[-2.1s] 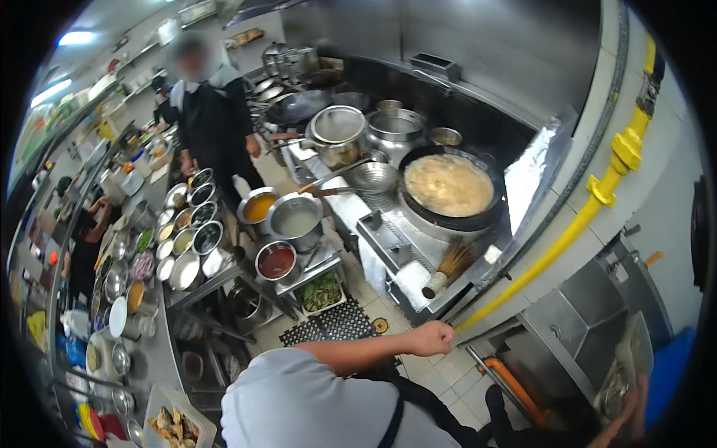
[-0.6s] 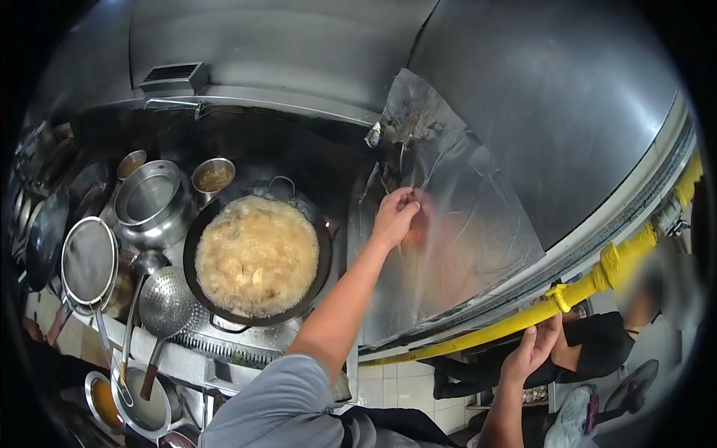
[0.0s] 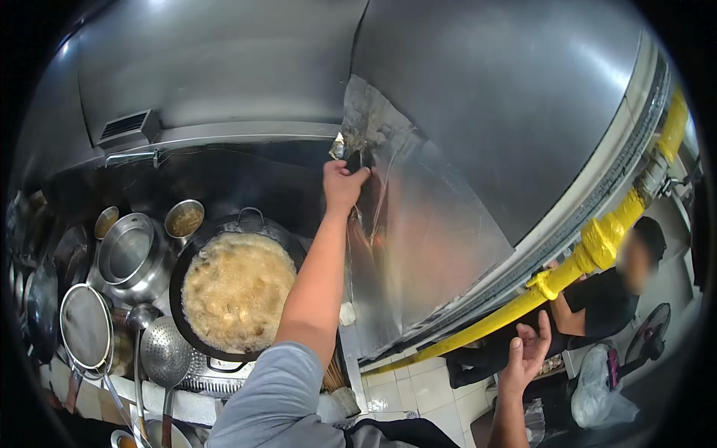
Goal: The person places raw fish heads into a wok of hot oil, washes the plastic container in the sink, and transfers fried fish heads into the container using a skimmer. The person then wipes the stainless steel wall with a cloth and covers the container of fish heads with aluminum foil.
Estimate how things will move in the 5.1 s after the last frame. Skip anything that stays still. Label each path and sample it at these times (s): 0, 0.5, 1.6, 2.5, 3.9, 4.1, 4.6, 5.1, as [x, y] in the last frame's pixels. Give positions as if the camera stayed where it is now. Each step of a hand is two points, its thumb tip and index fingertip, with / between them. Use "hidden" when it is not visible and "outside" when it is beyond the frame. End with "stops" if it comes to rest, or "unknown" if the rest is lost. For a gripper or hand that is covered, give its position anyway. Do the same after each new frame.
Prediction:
aluminum foil sheet: [417, 224] [407, 235] [385, 230] [368, 243] [333, 443] hidden outside outside
left hand: [361, 170]/[343, 164] [352, 249]/[346, 248] [366, 233]/[365, 230] [394, 360]/[374, 348] [364, 436]/[369, 421] outside outside outside
right hand: [517, 337]/[546, 315] [459, 397]/[479, 377] [419, 410]/[424, 392] [428, 418]/[433, 403] [524, 442]/outside outside outside outside

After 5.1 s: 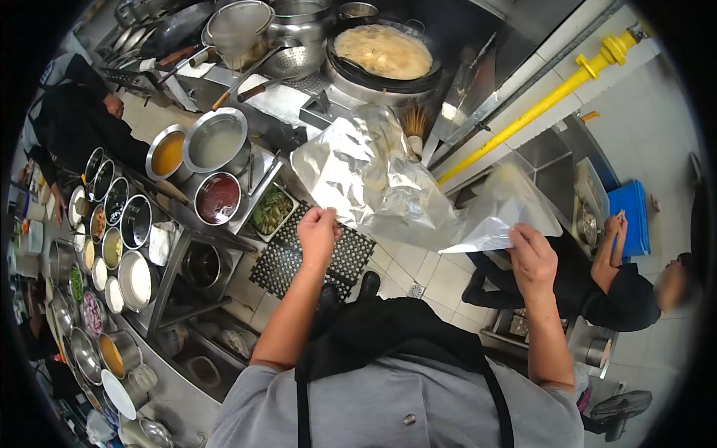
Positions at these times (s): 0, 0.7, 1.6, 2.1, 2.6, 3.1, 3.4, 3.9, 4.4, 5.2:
aluminum foil sheet: [414, 196] [324, 247] outside outside outside stops
left hand: [333, 210]/[332, 221] [276, 316]/[279, 324] outside outside outside outside unknown
right hand: [518, 244]/[516, 232] [477, 222]/[475, 222] [322, 433]/[310, 442] outside [338, 400]/[325, 398] [342, 303]/[329, 295] [262, 348]/[249, 345] outside unknown

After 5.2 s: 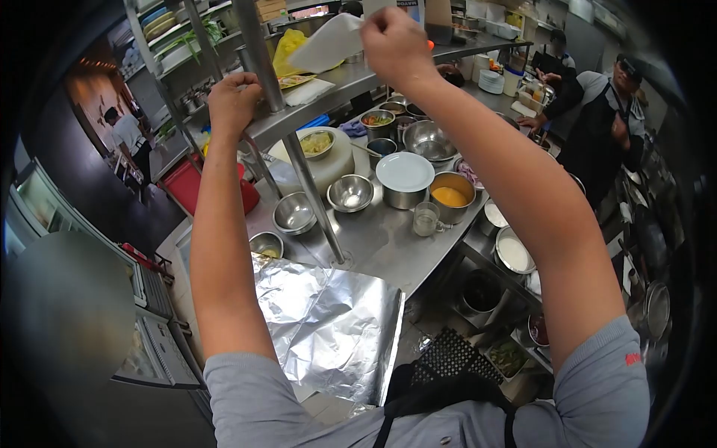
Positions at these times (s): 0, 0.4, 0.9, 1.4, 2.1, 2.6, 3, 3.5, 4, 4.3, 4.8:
white paper napkin: [329, 45] [505, 242] [593, 369] [600, 344] [572, 263] [566, 268] [576, 260] [567, 259] [572, 267] [578, 261] [569, 268]
left hand: [251, 87]/[251, 75] [471, 209]/[456, 174] [584, 369]/[579, 367] [601, 341]/[596, 346] [569, 262]/[569, 260] [566, 266]/[567, 264] [575, 258]/[574, 257] [569, 260]/[565, 259] [573, 263]/[572, 263] [577, 260]/[576, 258] [570, 266]/[569, 265]
right hand: [364, 24]/[373, 24] [527, 234]/[522, 237] [600, 381]/[605, 376] [595, 391]/[605, 380] outside [537, 444]/[537, 447] outside [534, 447]/outside outside stops

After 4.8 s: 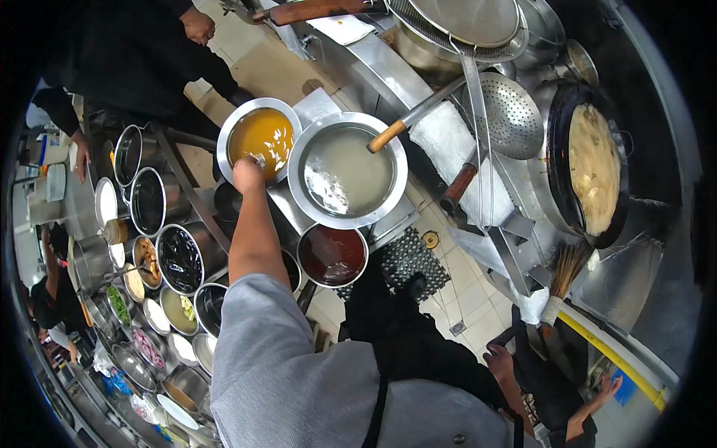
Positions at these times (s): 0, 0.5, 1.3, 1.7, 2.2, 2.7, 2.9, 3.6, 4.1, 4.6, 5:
white paper napkin: [258, 164] [252, 160] [249, 159] [250, 152] [245, 159] [245, 162] [246, 162] [250, 168] [595, 168] hidden hidden
left hand: [254, 163]/[253, 161] [243, 161]/[239, 160] [243, 163]/[240, 163] [242, 159]/[239, 158] [240, 162]/[236, 163] [239, 164]/[235, 165] [240, 164]/[235, 164] [240, 176]/[236, 174] [578, 187]/[568, 167] unknown
right hand: [484, 355]/[491, 348] [483, 353]/[491, 345] [482, 349]/[489, 340] [481, 348]/[490, 337] [475, 350]/[482, 341] [476, 354]/[483, 345] [475, 351]/[481, 343] [476, 352]/[482, 343] [511, 373]/[517, 363] unknown

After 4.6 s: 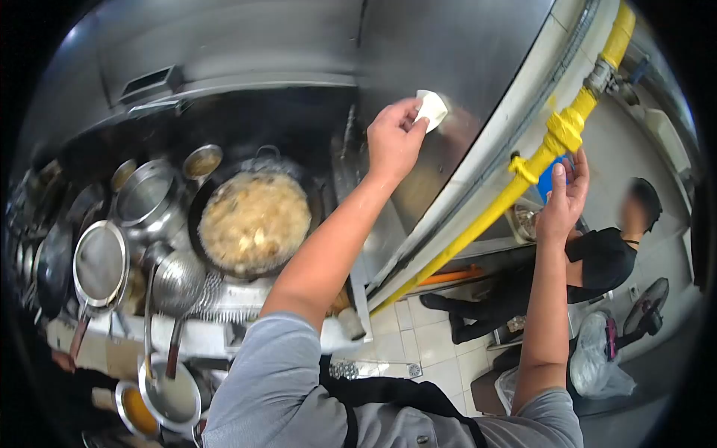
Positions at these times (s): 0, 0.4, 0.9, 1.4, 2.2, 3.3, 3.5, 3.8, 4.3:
white paper napkin: [430, 110] [376, 45] [374, 40] [437, 145] [361, 69] [358, 82] [362, 90] [393, 149] [371, 127]
left hand: [424, 122]/[420, 115] [375, 46]/[375, 42] [373, 42]/[374, 38] [435, 160]/[439, 151] [359, 71]/[358, 69] [358, 82]/[357, 81] [357, 89]/[358, 87] [389, 154]/[391, 150] [371, 129]/[371, 127]
right hand: [561, 166]/[576, 152] [572, 174]/[560, 152] [569, 174]/[558, 151] [553, 160]/[554, 142] [562, 180]/[555, 160] [561, 186]/[557, 169] [562, 183]/[553, 165] [549, 166]/[550, 152] [552, 165]/[546, 149]

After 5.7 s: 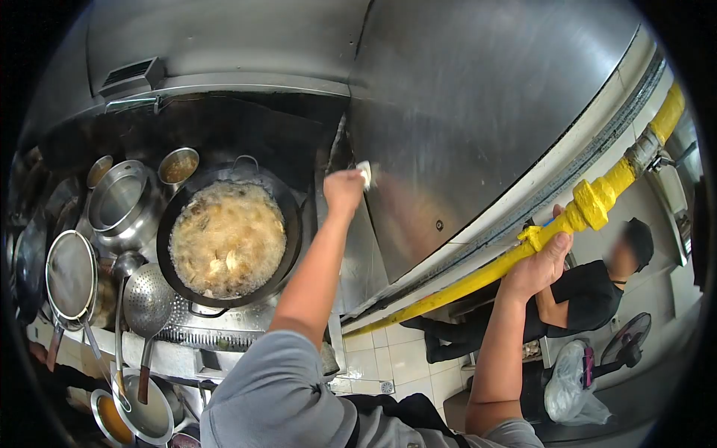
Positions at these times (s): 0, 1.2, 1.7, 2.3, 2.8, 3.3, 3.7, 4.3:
white paper napkin: [364, 175] [424, 80] [360, 64] [360, 96] [476, 159] [439, 64] [450, 100] [344, 313]
left hand: [361, 177]/[361, 174] [420, 84]/[417, 78] [355, 62]/[353, 62] [354, 98]/[349, 99] [465, 180]/[472, 168] [437, 68]/[436, 64] [444, 108]/[442, 100] [347, 319]/[346, 311]
right hand: [565, 237]/[566, 214] [566, 238]/[566, 217] [569, 256]/[562, 231] [565, 244]/[558, 217] [561, 236]/[556, 216] [561, 237]/[564, 215] [562, 237]/[561, 214] [446, 401]/[459, 387]

